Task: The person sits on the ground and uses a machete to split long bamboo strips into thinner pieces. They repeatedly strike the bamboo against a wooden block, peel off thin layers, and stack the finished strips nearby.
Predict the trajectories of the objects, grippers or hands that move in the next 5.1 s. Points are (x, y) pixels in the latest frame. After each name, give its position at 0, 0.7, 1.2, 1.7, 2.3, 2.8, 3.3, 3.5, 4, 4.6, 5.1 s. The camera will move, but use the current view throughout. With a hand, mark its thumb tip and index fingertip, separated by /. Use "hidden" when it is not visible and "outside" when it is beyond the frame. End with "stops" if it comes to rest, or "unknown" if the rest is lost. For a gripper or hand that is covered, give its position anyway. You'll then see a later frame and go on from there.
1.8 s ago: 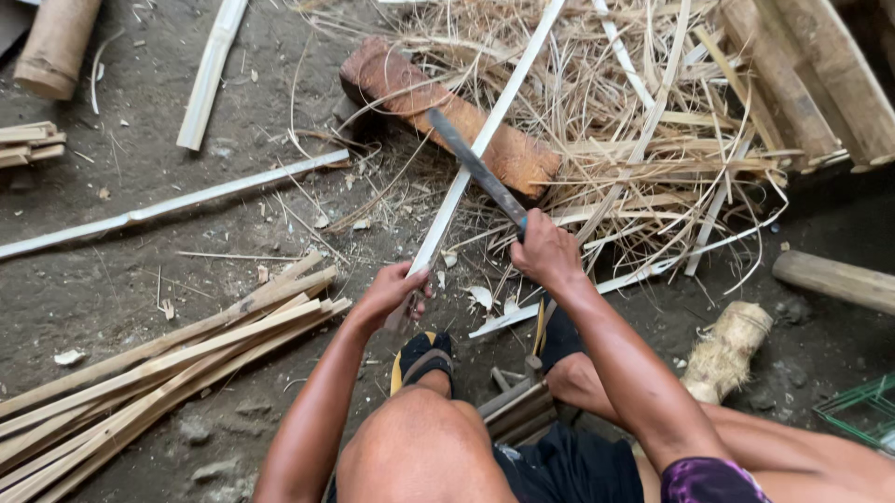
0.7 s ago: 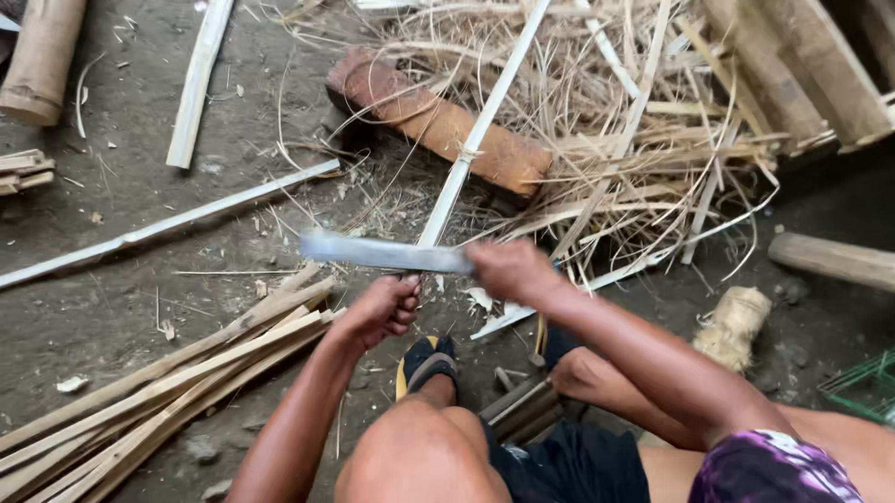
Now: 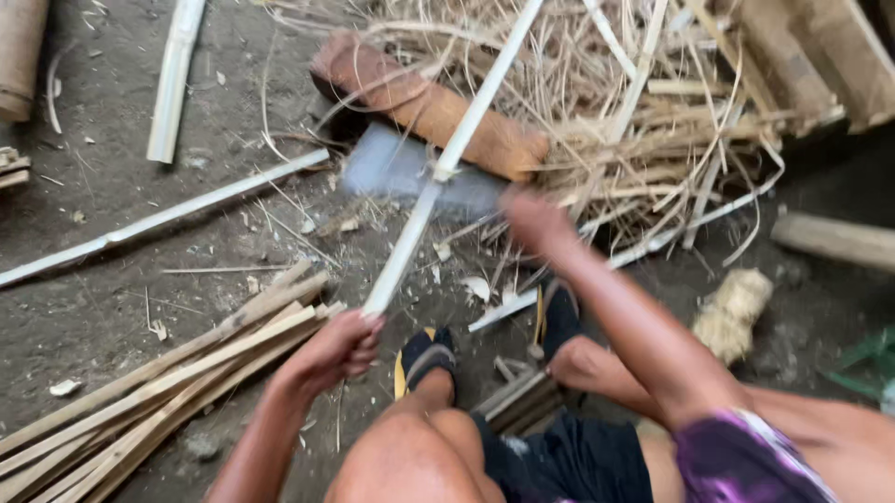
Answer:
machete: (441, 182) (488, 156) (439, 219) (513, 154) (413, 241) (506, 139) (512, 155) (412, 234) (456, 186) (447, 206) (407, 242)
long bamboo strip: (459, 144) (464, 150) (464, 168) (441, 182) (418, 200) (385, 216) (403, 217) (370, 249) (342, 277) (390, 260) (346, 286)
peeled flat bamboo layer: hidden hidden hidden hidden hidden hidden (408, 228) (417, 232) (439, 236) (417, 244) (406, 247)
left hand: (379, 309)/(370, 324) (371, 300)/(363, 301) (359, 316)/(347, 322) (298, 333)/(291, 329) (349, 281)/(346, 281) (286, 326)/(278, 324) (350, 272)/(344, 279) (344, 274)/(340, 289) (315, 319)/(296, 319) (367, 286)/(367, 301) (320, 313)/(309, 319)
right hand: (507, 209)/(522, 195) (528, 218)/(548, 202) (520, 242)/(516, 231) (552, 217)/(557, 200) (496, 251)/(491, 243) (544, 210)/(552, 193) (545, 219)/(550, 207) (504, 255)/(498, 235) (517, 244)/(512, 228) (498, 262)/(499, 238) (503, 253)/(499, 231)

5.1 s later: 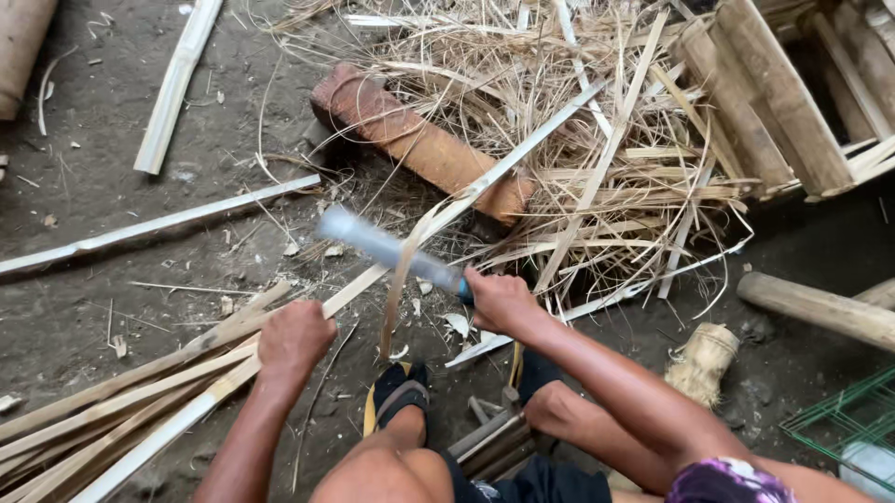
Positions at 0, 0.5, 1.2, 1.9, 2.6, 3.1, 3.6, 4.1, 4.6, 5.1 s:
machete: (407, 258) (519, 164) (483, 152) (470, 153) (436, 162) (470, 205) (500, 230) (507, 228) (557, 166) (551, 183)
long bamboo strip: (343, 296) (309, 286) (114, 39) (370, 34) (343, 48) (300, 60) (244, 232) stops
peeled flat bamboo layer: (406, 263) (382, 187) outside outside (341, 234) (337, 203) (372, 267) (415, 211) (568, 144) (550, 112)
left hand: (315, 321)/(302, 327) (383, 302)/(386, 301) (212, 34)/(257, 53) outside outside outside (234, 223)/(249, 219) (297, 255)/(292, 231) (386, 213)/(390, 226) (464, 208)/(466, 214)
right hand: (499, 276)/(498, 255) (549, 230)/(554, 218) (501, 230)/(518, 209) (463, 238)/(475, 216) (450, 265)/(459, 246) (481, 272)/(487, 255) (482, 279)/(491, 275) (488, 275)/(497, 270) (537, 231)/(534, 216) (510, 259)/(526, 251)

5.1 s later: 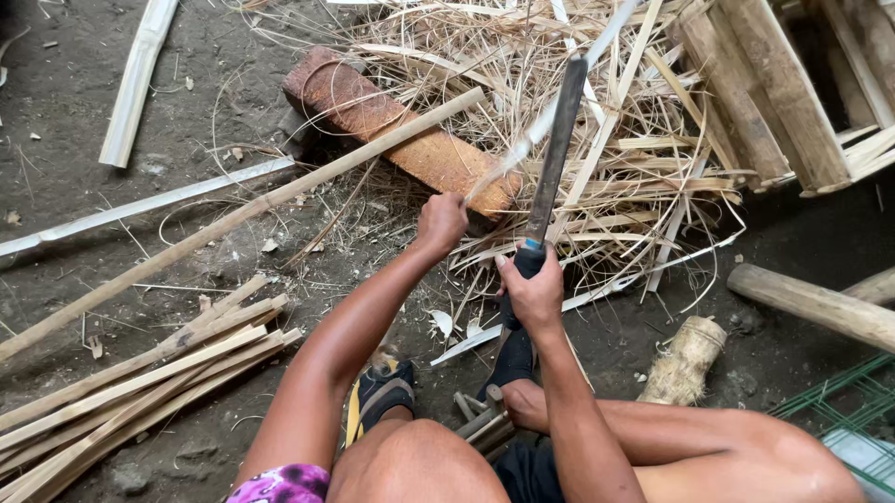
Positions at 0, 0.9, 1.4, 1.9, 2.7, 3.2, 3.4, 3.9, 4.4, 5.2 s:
machete: (548, 189) (511, 223) (445, 217) (446, 218) (491, 175) (421, 202) (399, 195) (378, 255) (431, 190) (535, 121)
long bamboo strip: (245, 214) (245, 214) (370, 213) (369, 173) (451, 134) (437, 149) (426, 140) (437, 144) (439, 148) (426, 171)
peeled flat bamboo layer: (552, 115) (439, 112) stops
left hand: (460, 206)/(462, 212) (288, 202)/(273, 185) (355, 200)/(326, 153) (238, 270)/(236, 262) (337, 285)/(317, 274) (348, 265)/(347, 282) (333, 277)/(330, 284) (335, 276)/(335, 283) (315, 292)/(311, 297) (231, 360)/(225, 362)
right hand: (502, 263)/(519, 256) (485, 285)/(494, 282) (431, 263)/(438, 260) (431, 262)/(435, 260) (496, 230)/(522, 229) (444, 245)/(465, 243) (431, 259)/(456, 250) (432, 269)/(456, 259) (451, 251)/(476, 240) (541, 171)/(569, 177)

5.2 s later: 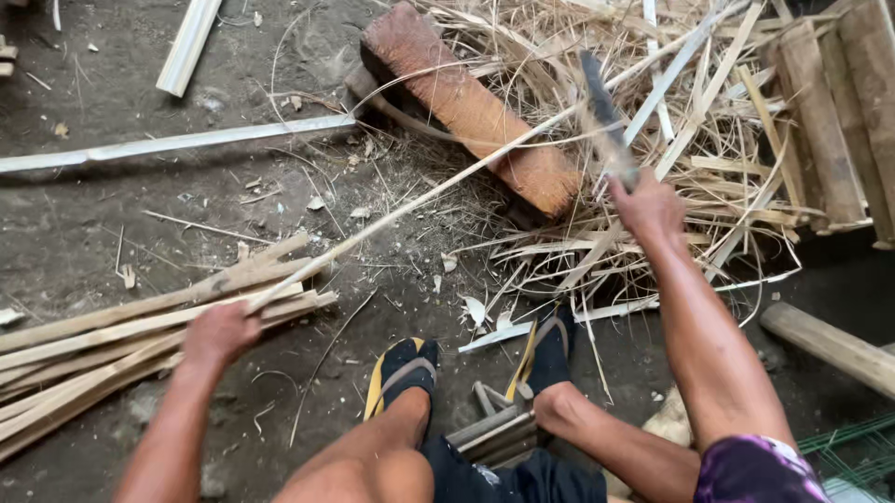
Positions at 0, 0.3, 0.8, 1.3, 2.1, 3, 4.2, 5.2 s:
machete: (611, 133) (425, 252) (478, 205) (445, 237) (597, 142) (476, 202) (567, 138) (583, 161)
long bamboo strip: (482, 163) (510, 151) (504, 151) (507, 160) (479, 178) (495, 155) (456, 179) (466, 197)
left hand: (257, 320)/(248, 321) (371, 262)/(368, 273) (347, 273)/(343, 284) (325, 290)/(316, 293) (268, 324)/(262, 326) (387, 256)/(381, 259) (344, 270)/(323, 273) (299, 300)/(282, 306)
right hand: (609, 182)/(631, 194) (474, 280)/(494, 267) (499, 262)/(522, 261) (485, 275)/(505, 262) (615, 194)/(641, 196) (504, 266)/(533, 256) (581, 187)/(602, 191) (594, 200)/(612, 201)

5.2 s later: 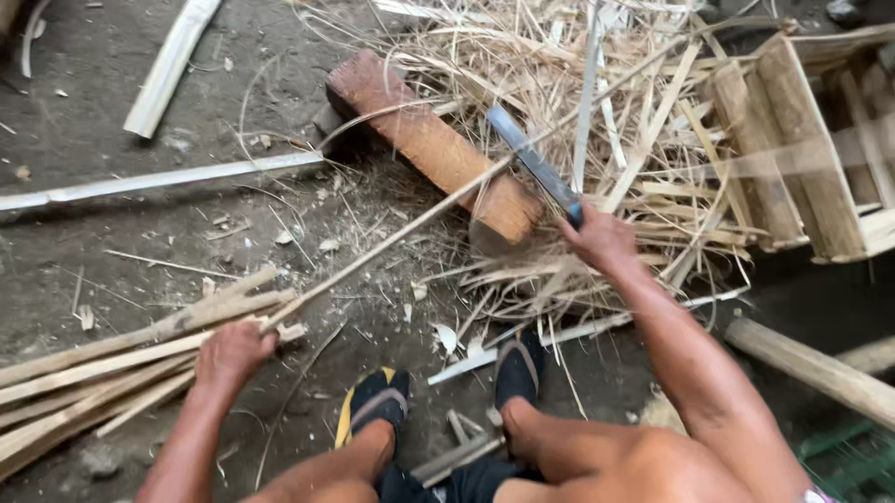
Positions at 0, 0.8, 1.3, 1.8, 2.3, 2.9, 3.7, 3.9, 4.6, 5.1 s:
machete: (541, 170) (534, 166) (550, 180) (575, 169) (588, 147) (465, 198) (464, 198) (598, 141) (431, 249) (463, 182)
long bamboo strip: (434, 212) (418, 221) (375, 255) (302, 299) (299, 285) (290, 323) (311, 271) (300, 278) (316, 300) (309, 278)
left hand: (271, 326)/(255, 333) (403, 231)/(394, 243) (331, 282)/(317, 304) (264, 314)/(251, 336) (256, 319)/(243, 343) (366, 258)/(351, 276) (274, 306)/(260, 308) (250, 328)/(232, 332) (356, 270)/(351, 284) (349, 273)/(341, 284)
right hand: (555, 207)/(573, 206) (541, 219)/(565, 220) (552, 222)/(570, 218) (582, 212)/(611, 210) (591, 203)/(609, 211) (490, 253)/(511, 245) (507, 251)/(526, 241) (602, 194)/(616, 212) (474, 289)/(498, 279) (487, 265)/(511, 259)

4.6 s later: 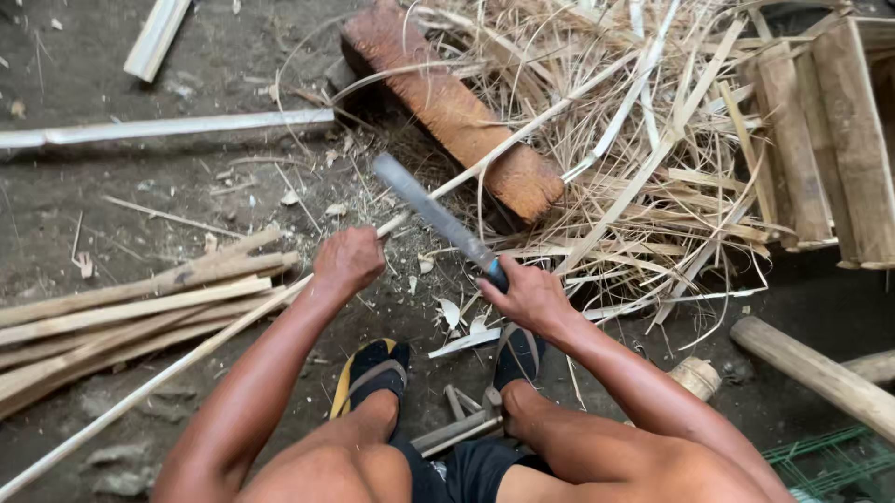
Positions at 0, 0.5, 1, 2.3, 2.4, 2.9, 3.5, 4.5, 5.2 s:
machete: (447, 226) (487, 160) (504, 162) (527, 162) (527, 149) (674, 120) (555, 210) (557, 255) (569, 237)
long bamboo strip: (329, 267) (323, 244) (307, 257) (321, 264) (321, 258) (320, 277) (332, 250) (332, 250) (393, 154)
thin curled bamboo shaving: hidden hidden hidden (482, 320) (482, 320) (482, 320) (400, 105) (709, 126) hidden
left hand: (369, 241)/(363, 254) (362, 243)/(353, 254) (300, 270)/(294, 274) (324, 273)/(313, 283) (318, 277)/(307, 289) (284, 309)/(277, 317) (396, 144)/(397, 154) (605, 133)/(661, 128) (417, 148)/(412, 151)
right hand: (488, 271)/(513, 262) (503, 247)/(528, 243) (525, 227)/(547, 221) (543, 226)/(564, 225) (547, 218)/(565, 223) (659, 180)/(667, 198) (548, 255)/(553, 256) (534, 299)/(537, 305) (547, 287)/(548, 292)

